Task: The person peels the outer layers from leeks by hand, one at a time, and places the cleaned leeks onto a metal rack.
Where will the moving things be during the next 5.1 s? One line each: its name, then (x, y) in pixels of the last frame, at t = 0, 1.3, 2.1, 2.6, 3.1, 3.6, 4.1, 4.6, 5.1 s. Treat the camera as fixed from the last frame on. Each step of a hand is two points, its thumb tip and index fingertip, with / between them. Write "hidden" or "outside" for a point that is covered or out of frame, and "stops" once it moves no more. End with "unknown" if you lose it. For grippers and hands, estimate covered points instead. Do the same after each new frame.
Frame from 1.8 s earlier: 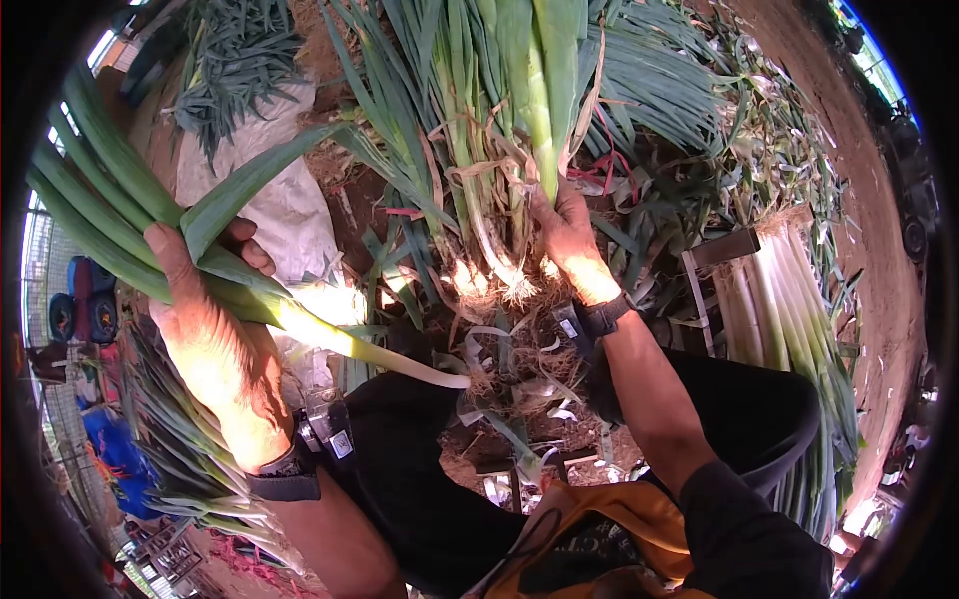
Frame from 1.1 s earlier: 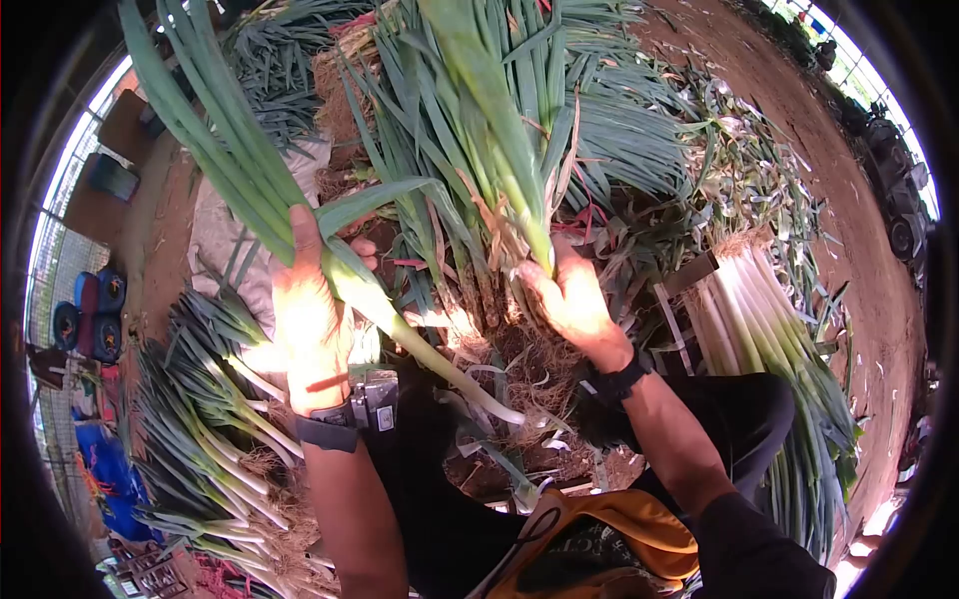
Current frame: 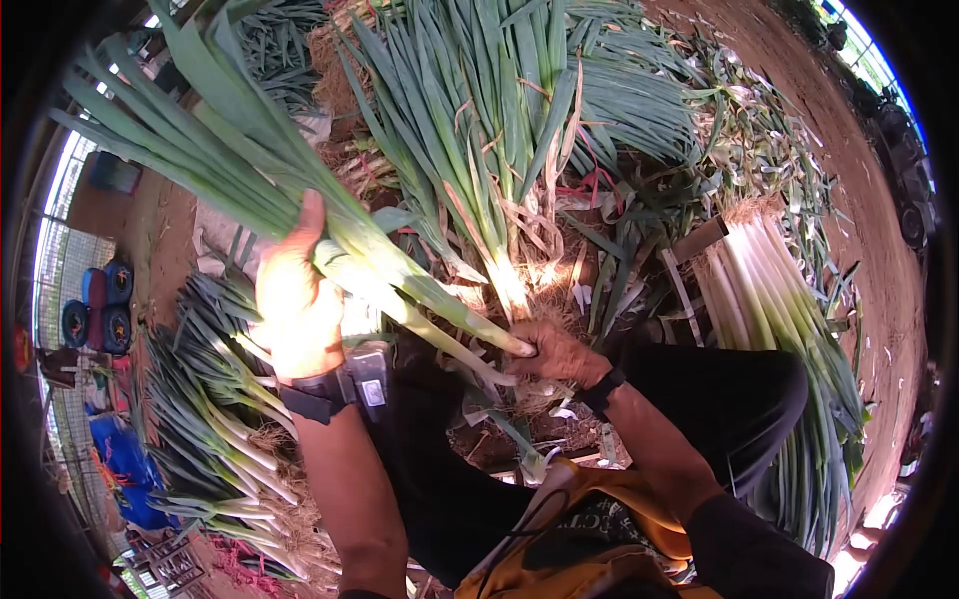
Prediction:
slender leek: (345, 271) (291, 251) (359, 272) (319, 293) (272, 284) (278, 287) (305, 277) (272, 266) (265, 268)
thick leek: (370, 244) (344, 241) (388, 241) (316, 257) (293, 258) (297, 254) (330, 249) (328, 258) (307, 252)
outer leek leaf: hidden hidden (119, 288) (388, 365) (492, 360) (490, 414) stops
left hand: (302, 194)/(331, 190) (242, 188)/(240, 176) (319, 187)/(306, 166) (241, 219)/(240, 205) (206, 226)/(204, 214) (196, 239)/(199, 229) (223, 225)/(227, 217) (216, 212)/(226, 201) (200, 222)/(211, 214)
right hand: (509, 375)/(496, 346) (548, 298)/(546, 270) (484, 288)/(481, 273) (527, 368)/(536, 353) (592, 379)/(590, 362) (513, 338)/(516, 300) (542, 337)/(540, 329) (558, 352)/(557, 344) (552, 363)/(559, 348)

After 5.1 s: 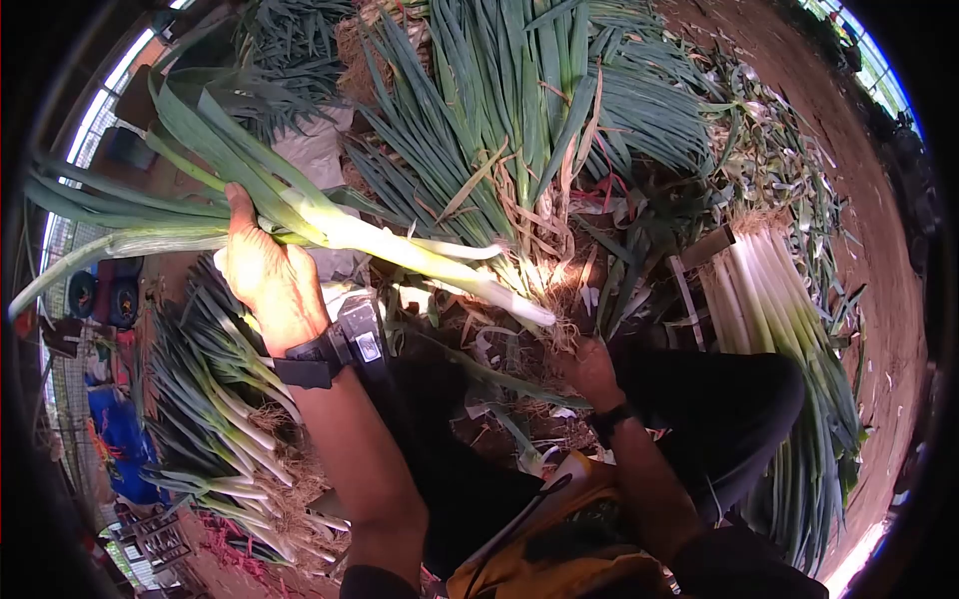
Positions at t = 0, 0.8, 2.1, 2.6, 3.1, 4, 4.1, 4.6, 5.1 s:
slender leek: (288, 238) (253, 253) (314, 245) (322, 246) (346, 239) (387, 243) (390, 242) (466, 224) (623, 278)
thick leek: (330, 226) (303, 224) (353, 219) (369, 229) (399, 208) (434, 194) (439, 192) (527, 176) (644, 233)
left hand: (230, 188)/(240, 183) (189, 217)/(201, 208) (230, 201)/(242, 193) (250, 198)/(258, 190) (274, 186)/(288, 177) (365, 211)/(338, 172) (361, 209)/(345, 173) (387, 186)/(410, 162) (629, 300)/(622, 261)
right hand: (557, 358)/(564, 344) (542, 362)/(545, 322) (546, 290)/(541, 283) (588, 342)/(590, 339) (548, 295)/(522, 293) (542, 330)/(543, 334) (563, 314)/(542, 318) (680, 188)/(632, 154) (729, 201)/(693, 183)

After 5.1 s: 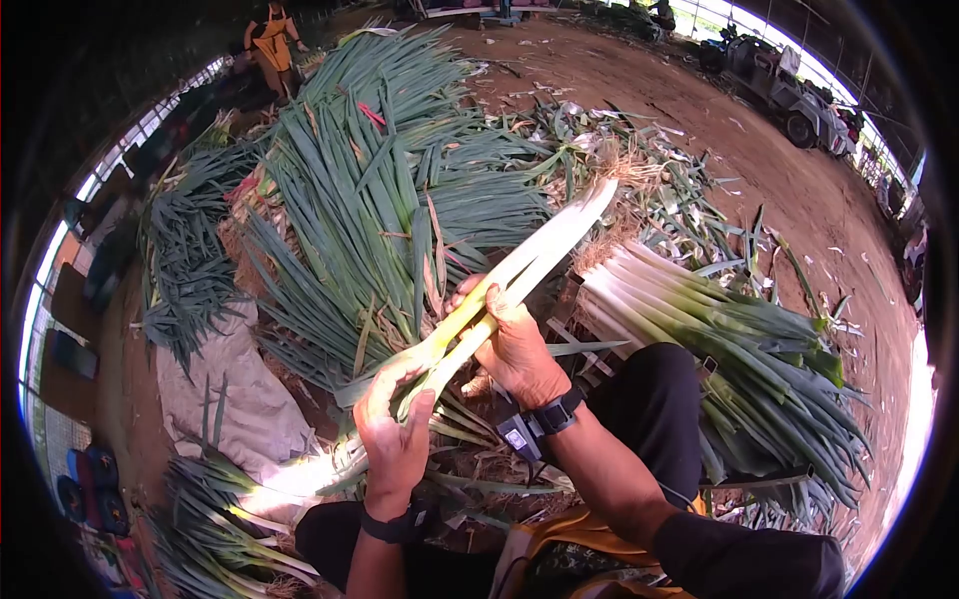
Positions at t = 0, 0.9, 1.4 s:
slender leek: (435, 380) (463, 381) (460, 363)
thick leek: (435, 344) (392, 350) (431, 352)
left hand: (440, 394)/(430, 370) (413, 364)/(410, 361) (450, 388)/(442, 383)
right hand: (493, 283)/(465, 286) (484, 278)/(451, 300) (459, 298)/(435, 308)

